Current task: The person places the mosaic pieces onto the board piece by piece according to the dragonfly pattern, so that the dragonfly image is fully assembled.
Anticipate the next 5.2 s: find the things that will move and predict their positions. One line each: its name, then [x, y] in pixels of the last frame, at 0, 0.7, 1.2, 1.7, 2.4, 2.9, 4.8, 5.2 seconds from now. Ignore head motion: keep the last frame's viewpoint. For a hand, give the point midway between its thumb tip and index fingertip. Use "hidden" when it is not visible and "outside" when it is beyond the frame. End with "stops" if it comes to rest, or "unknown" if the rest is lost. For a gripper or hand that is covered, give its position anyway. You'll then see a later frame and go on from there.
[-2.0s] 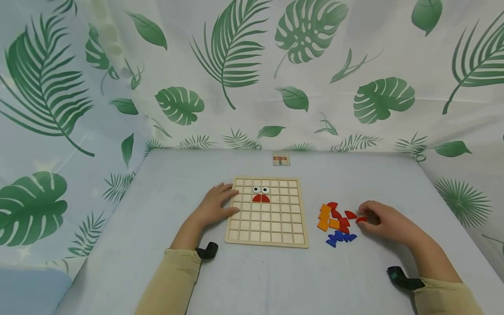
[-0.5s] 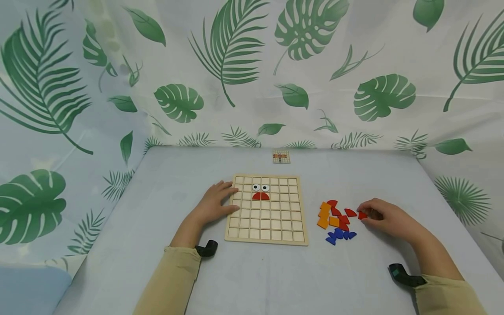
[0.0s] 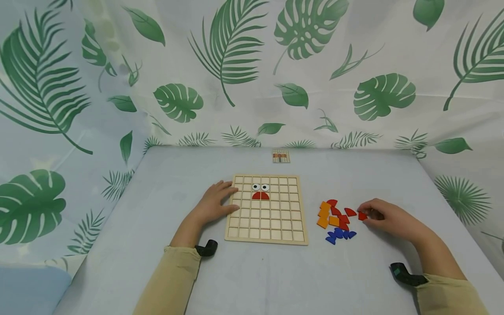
red quarter-circle mosaic piece: [362, 216] [360, 218] [360, 219] [361, 216] [318, 199] [288, 197] [263, 204] [264, 204]
right hand: [368, 216] [368, 218] [366, 221] [367, 218] [326, 203] [295, 200] [273, 203] [286, 194]

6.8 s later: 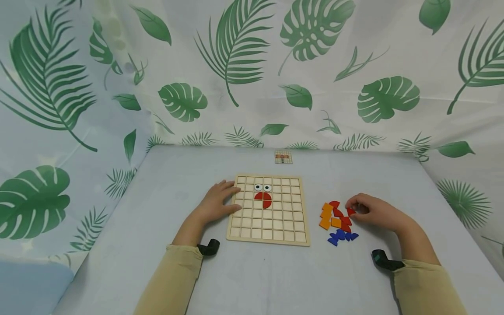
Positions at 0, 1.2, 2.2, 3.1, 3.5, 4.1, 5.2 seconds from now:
red quarter-circle mosaic piece: [351, 212] [351, 206] [349, 207] [345, 202] [324, 195] [284, 195] [258, 204]
right hand: [356, 212] [358, 209] [355, 208] [351, 204] [331, 197] [293, 196] [266, 204]

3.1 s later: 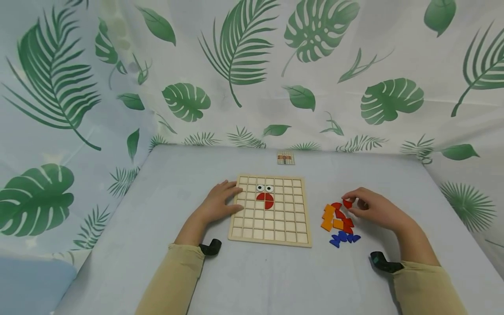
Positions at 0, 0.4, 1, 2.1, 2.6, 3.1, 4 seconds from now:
red quarter-circle mosaic piece: [347, 204] [326, 196] [286, 196] [260, 204] stops
right hand: [353, 206] [333, 199] [295, 197] [268, 205] stops

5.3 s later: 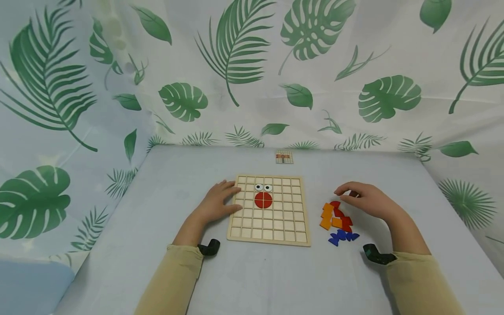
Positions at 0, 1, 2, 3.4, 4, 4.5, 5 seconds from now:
orange square mosaic piece: [336, 222] [336, 222] [336, 221] [308, 194] [271, 189] [255, 193] [248, 194]
right hand: [344, 197] [349, 218] [342, 222] [314, 195] [278, 190] [261, 192] [255, 193]

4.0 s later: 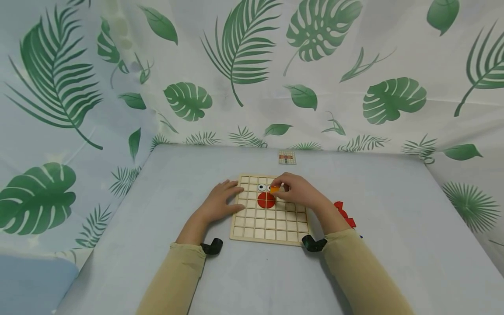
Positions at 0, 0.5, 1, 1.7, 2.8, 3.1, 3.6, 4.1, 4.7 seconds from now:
orange square mosaic piece: [274, 189] [258, 193] [252, 194] stops
right hand: [281, 191] [265, 192] [258, 193] [259, 192] [333, 189] [345, 196] [346, 204] stops

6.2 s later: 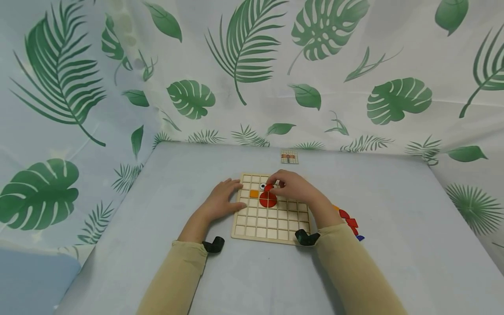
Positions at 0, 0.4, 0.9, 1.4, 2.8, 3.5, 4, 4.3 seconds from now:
red rounded mosaic piece: [269, 187] [254, 189] [246, 192] stops
right hand: [277, 188] [263, 189] [253, 192] [253, 194] [299, 180] [345, 202] [341, 209] [339, 211]

